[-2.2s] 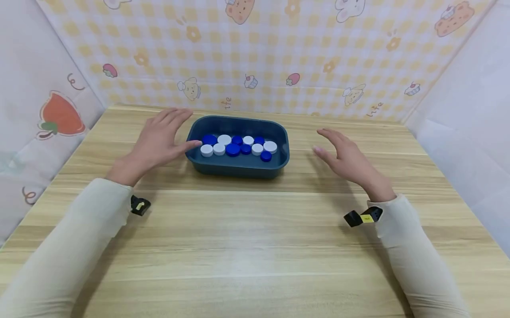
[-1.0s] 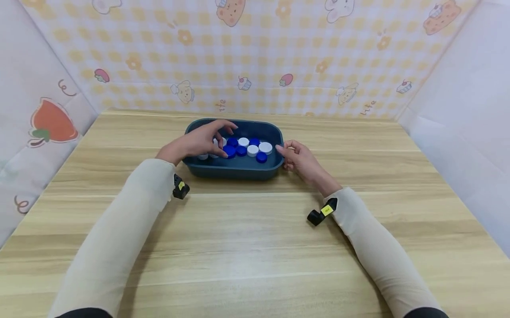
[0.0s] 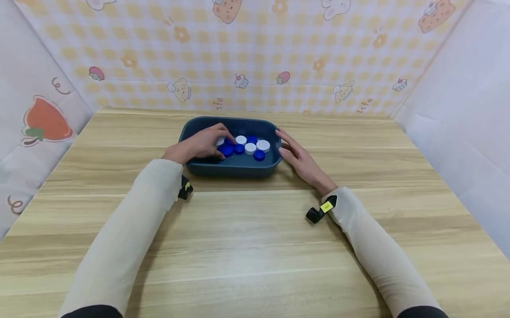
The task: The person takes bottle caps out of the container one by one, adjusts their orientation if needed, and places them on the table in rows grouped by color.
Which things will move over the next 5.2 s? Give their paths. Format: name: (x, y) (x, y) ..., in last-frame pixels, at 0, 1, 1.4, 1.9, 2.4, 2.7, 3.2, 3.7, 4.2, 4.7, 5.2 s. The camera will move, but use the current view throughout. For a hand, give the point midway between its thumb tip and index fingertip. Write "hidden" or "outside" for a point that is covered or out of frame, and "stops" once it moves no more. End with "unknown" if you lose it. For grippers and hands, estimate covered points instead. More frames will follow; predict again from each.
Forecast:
large blue bottle cap: (226, 150) (225, 151) (224, 151) (225, 151) (227, 144) (221, 144) (204, 158) (198, 172) (192, 188) (190, 198) (187, 201)
left hand: (226, 149) (227, 152) (225, 152) (225, 152) (228, 144) (223, 145) (204, 162) (199, 177) (192, 193) (191, 203) (188, 207)
right hand: (276, 141) (273, 147) (273, 147) (274, 146) (274, 147) (274, 147) (273, 148) stops

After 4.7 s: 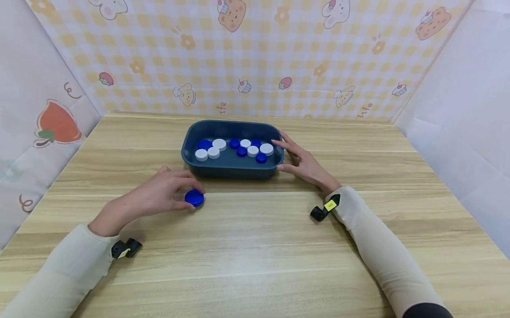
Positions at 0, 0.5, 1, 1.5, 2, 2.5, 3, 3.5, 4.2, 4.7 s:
left hand: (195, 203) (193, 206) (193, 207) (193, 207) (193, 207) (194, 208) (193, 208) (193, 206) (198, 189) (212, 151)

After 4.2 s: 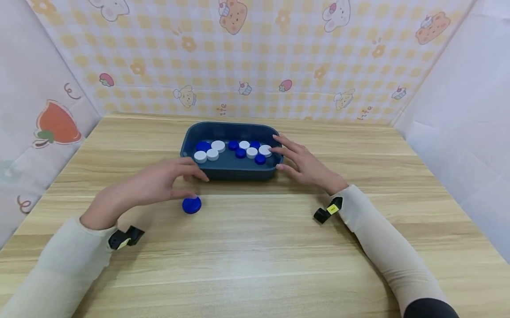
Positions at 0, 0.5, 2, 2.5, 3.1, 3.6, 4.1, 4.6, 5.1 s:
small white bottle cap: (212, 155) (212, 155) (212, 154) (211, 154) (213, 155) (213, 157) (220, 159) (211, 157) (191, 188)
left hand: (198, 190) (212, 153) (214, 157) (213, 156) (214, 155) (213, 155) (218, 158) (209, 159) (191, 193)

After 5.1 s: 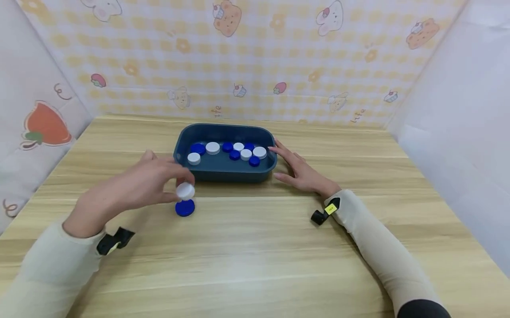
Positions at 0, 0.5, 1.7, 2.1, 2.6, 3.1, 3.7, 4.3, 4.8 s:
small white bottle cap: (185, 191) (179, 231) stops
left hand: (185, 196) (177, 238) (177, 238) (178, 230) (191, 205) (212, 154) (214, 143) (211, 146) (213, 150)
right hand: (272, 162) (271, 161) (271, 159) (269, 156) (267, 152) stops

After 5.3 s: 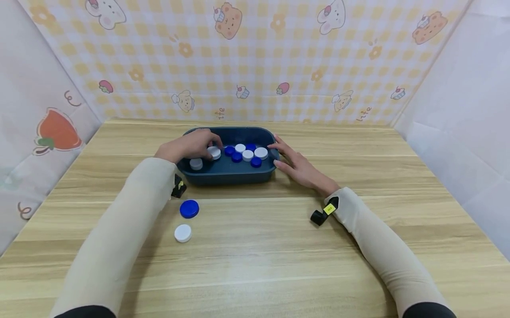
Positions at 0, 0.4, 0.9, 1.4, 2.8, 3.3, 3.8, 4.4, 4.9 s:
large white bottle cap: (214, 153) (214, 156) (219, 175) (212, 208) (202, 234) stops
left hand: (215, 152) (214, 156) (219, 180) (213, 214) (201, 244) (201, 241) (202, 239) (202, 181) (201, 154)

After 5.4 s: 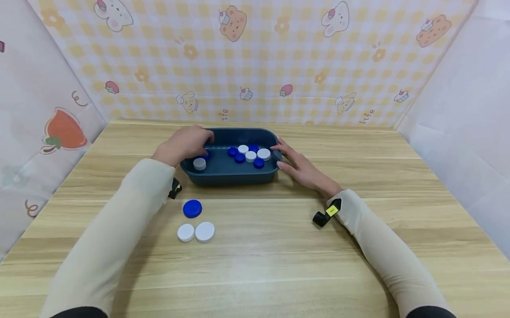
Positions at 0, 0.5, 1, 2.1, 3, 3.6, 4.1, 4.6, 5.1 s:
large blue bottle cap: (205, 155) hidden hidden (215, 151) (207, 174) (213, 200) (213, 206) stops
left hand: (206, 148) (204, 151) (205, 152) (220, 154) (212, 178) (216, 207) (216, 213) stops

